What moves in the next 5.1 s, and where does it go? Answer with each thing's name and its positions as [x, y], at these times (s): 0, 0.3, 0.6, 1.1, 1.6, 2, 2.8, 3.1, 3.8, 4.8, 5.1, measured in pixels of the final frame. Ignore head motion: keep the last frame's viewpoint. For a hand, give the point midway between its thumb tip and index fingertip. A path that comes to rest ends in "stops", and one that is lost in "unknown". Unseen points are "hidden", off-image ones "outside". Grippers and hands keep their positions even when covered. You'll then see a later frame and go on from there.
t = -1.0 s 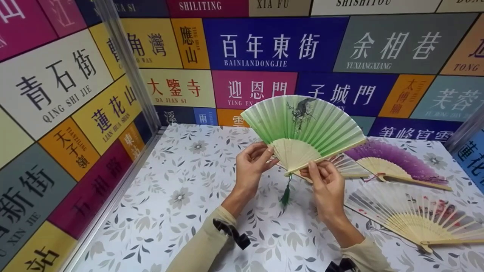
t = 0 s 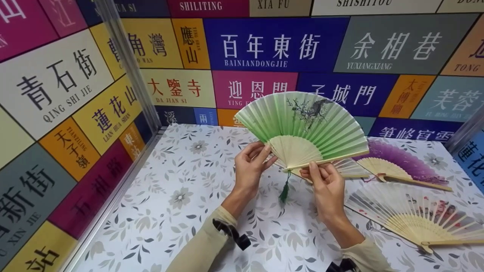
green folding fan: [299, 131] [299, 131] [299, 130] [297, 129] [295, 128] [293, 129] [292, 131] [292, 132] [290, 142] [277, 178] [274, 182]
left hand: [273, 142] [273, 142] [271, 141] [269, 142] [268, 141] [267, 143] [266, 146] [267, 148] [266, 156] [254, 186] [251, 189]
right hand: [315, 160] [315, 160] [315, 160] [315, 161] [314, 161] [313, 161] [312, 162] [313, 162] [312, 169] [299, 195] [298, 201]

